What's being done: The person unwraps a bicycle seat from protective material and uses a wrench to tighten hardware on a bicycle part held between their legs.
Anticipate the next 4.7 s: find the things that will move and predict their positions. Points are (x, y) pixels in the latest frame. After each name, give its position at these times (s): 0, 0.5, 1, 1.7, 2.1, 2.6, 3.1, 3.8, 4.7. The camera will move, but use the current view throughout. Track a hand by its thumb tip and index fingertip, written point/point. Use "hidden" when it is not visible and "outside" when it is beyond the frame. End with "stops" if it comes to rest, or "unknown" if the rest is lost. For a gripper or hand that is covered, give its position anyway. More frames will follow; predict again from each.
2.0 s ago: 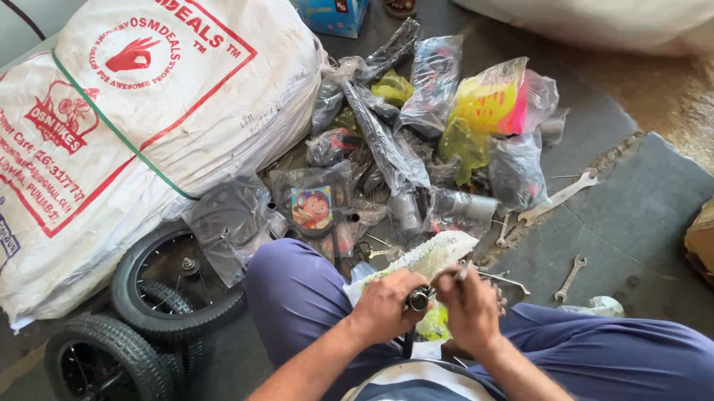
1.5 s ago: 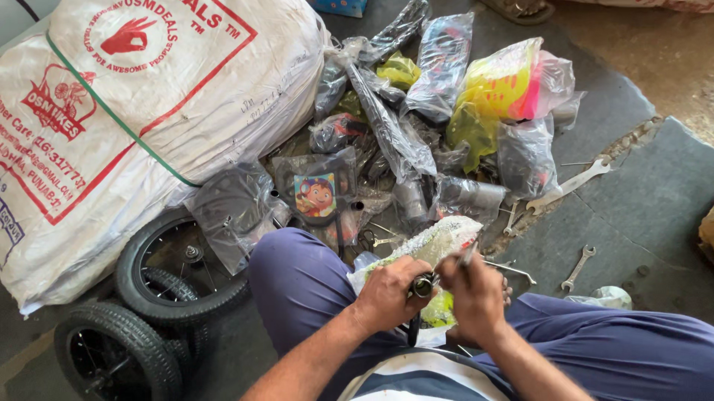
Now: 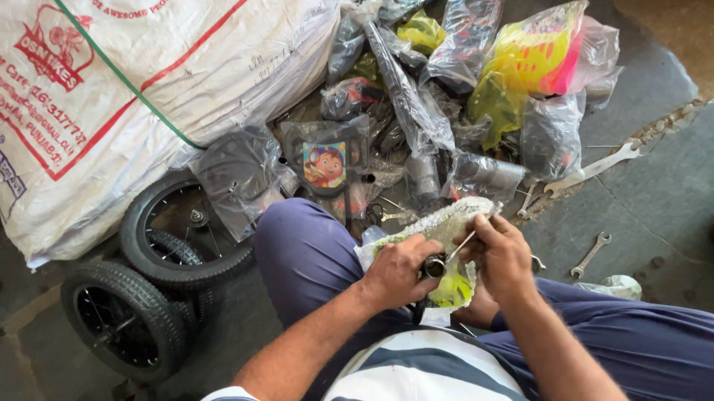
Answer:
small steel wrench: (463, 244) (471, 243) (489, 239) (467, 246) (475, 248) (473, 244) (470, 237) (486, 248) (481, 253)
right hand: (484, 221)/(472, 230) (489, 221)/(479, 225) (496, 227)/(487, 229) (469, 237)/(465, 241) (463, 249)/(461, 246) (460, 243)/(459, 243) (469, 238)/(467, 235) (480, 244)/(474, 241) (464, 265)/(465, 251)

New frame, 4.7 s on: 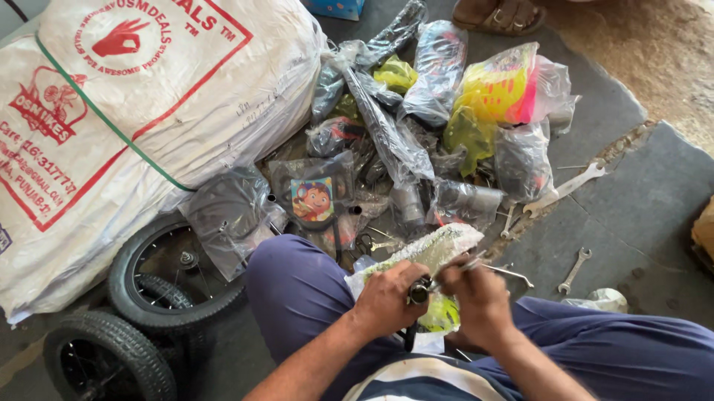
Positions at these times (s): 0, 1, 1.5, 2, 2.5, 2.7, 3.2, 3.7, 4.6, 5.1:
bubble-wrapped bicycle seat with post and backrest: (431, 261) (429, 265) (428, 257) (420, 256) (422, 255) (423, 252) (420, 252) (426, 261) (428, 265) (281, 214)
small steel wrench: (463, 268) (455, 263) (446, 267) (443, 268) (452, 276) (454, 267) (449, 267) (452, 256) (452, 260) (536, 207)
left hand: (425, 295)/(426, 272) (423, 300)/(424, 271) (425, 293)/(427, 269) (422, 291)/(424, 268) (421, 292)/(423, 266) (423, 296)/(425, 265) (420, 294)/(423, 264) (427, 295)/(420, 269) (427, 294)/(422, 265) (281, 209)/(283, 180)
right hand: (447, 281)/(448, 267) (461, 253)/(452, 252) (441, 264)/(444, 266) (437, 267)/(440, 263) (444, 275)/(445, 270) (451, 268)/(451, 262) (440, 268)/(441, 265) (448, 254)/(442, 259) (463, 239)/(454, 243) (539, 219)/(531, 222)

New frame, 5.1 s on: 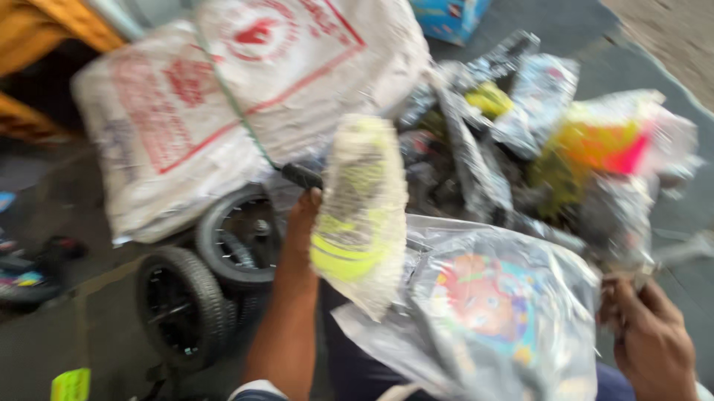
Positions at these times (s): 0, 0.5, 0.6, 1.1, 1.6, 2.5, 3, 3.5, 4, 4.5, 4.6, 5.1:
bubble-wrapped bicycle seat with post and backrest: (361, 221) (346, 199) (355, 200) (385, 197) (392, 195) (391, 206) (392, 203) (405, 201) (393, 196) (386, 199) (394, 199) (485, 220)
small steel wrench: (627, 274) (543, 222) (526, 211) (441, 159) (448, 169) (443, 181) (449, 186) (449, 189) (438, 174) (445, 186) (451, 186) (702, 257)
left hand: (365, 216)/(368, 190) (340, 225)/(349, 206) (346, 226)/(354, 208) (343, 202)/(330, 187) (365, 214)/(355, 197) (381, 241)/(363, 200) (379, 234)/(363, 203) (405, 219)/(363, 178) (396, 214)/(355, 182) (350, 178)/(376, 181) (368, 204)/(390, 206) (458, 219)/(456, 203)
right hand: (628, 289)/(618, 290) (537, 279)/(525, 271) (520, 269)/(506, 258) (433, 169)/(426, 173) (440, 177)/(426, 181) (434, 183)/(417, 185) (442, 191)/(422, 191) (442, 197)/(425, 193) (434, 181)/(420, 180) (435, 189)/(422, 194) (447, 190)/(436, 192) outside/(691, 251)

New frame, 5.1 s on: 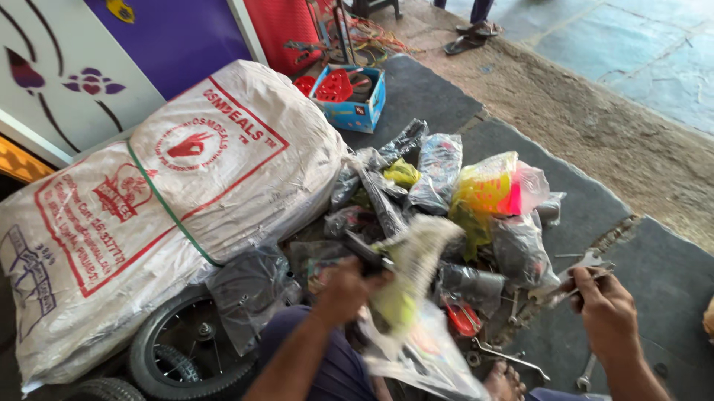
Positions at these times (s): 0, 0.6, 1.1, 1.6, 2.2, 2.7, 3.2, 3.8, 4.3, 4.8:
bubble-wrapped bicycle seat with post and backrest: (411, 278) (425, 343) (427, 347) (438, 350) stops
small steel wrench: (573, 274) (498, 328) (481, 336) (474, 349) (473, 335) (482, 369) (465, 341) (468, 368) (475, 342) (457, 360)
left hand: (388, 283)/(384, 269) (404, 322)/(403, 330) (405, 331)/(394, 322) (440, 376)/(429, 352) (443, 398)/(435, 360) (438, 397)/(430, 357) (436, 397)/(430, 360) (437, 391)/(430, 354) (437, 398)/(430, 361) (435, 396)/(429, 360)
right hand: (581, 265)/(566, 270) (505, 321)/(497, 316) (484, 327)/(480, 318) (472, 346)/(486, 318) (478, 313)/(476, 310) (468, 353)/(464, 342) (471, 316)/(469, 316) (459, 360)/(469, 346) (483, 320)/(479, 319) (457, 354)/(464, 342)

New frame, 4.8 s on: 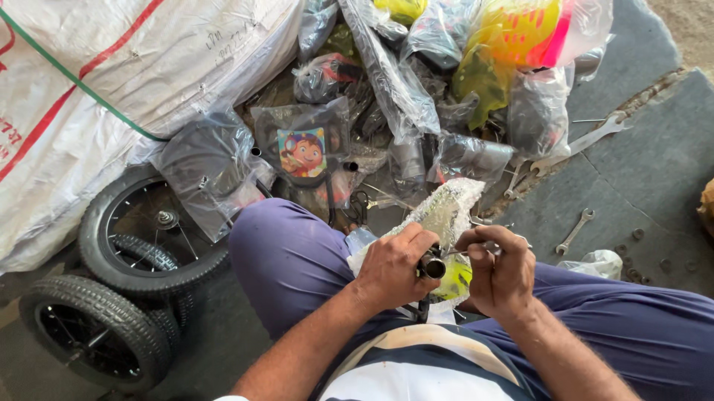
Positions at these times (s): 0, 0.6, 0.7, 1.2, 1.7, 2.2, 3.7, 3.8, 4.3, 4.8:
small steel wrench: (473, 251) (461, 268) (452, 262) (478, 270) (504, 221) (470, 259) (491, 224) (484, 242) (479, 236) (460, 221)
right hand: (473, 243)/(486, 232) (464, 265)/(465, 260) (455, 272)/(460, 269) (478, 261)/(481, 253) (523, 200)/(521, 193) (471, 239)/(477, 233) (514, 207)/(507, 199) (511, 230)/(481, 219) (491, 220)/(492, 211) (475, 195)/(469, 191)

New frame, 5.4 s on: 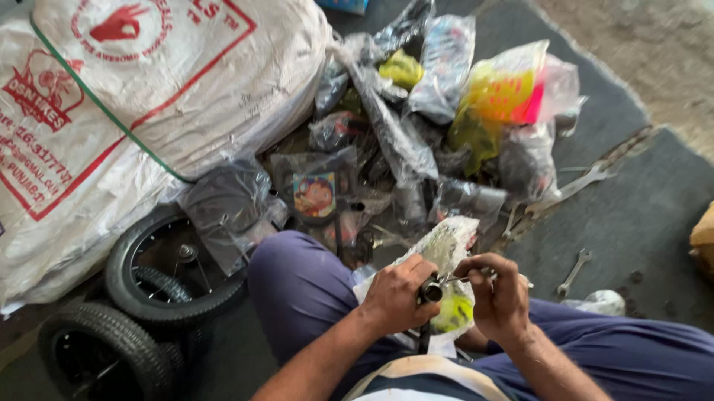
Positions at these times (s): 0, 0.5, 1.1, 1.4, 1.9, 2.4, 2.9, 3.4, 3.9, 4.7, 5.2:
small steel wrench: (469, 277) (467, 258) (473, 253) (469, 281) (472, 277) (483, 267) (490, 255) (468, 255) (471, 254) (484, 262) (484, 265)
right hand: (472, 270)/(480, 259) (491, 226)/(485, 226) (484, 229)/(478, 228) (466, 273)/(475, 264) (474, 262)/(483, 255) (496, 250)/(500, 243) (505, 239)/(505, 231) (479, 229)/(475, 230) (472, 244)/(475, 248) (490, 248)/(489, 237) (494, 256)/(500, 246)

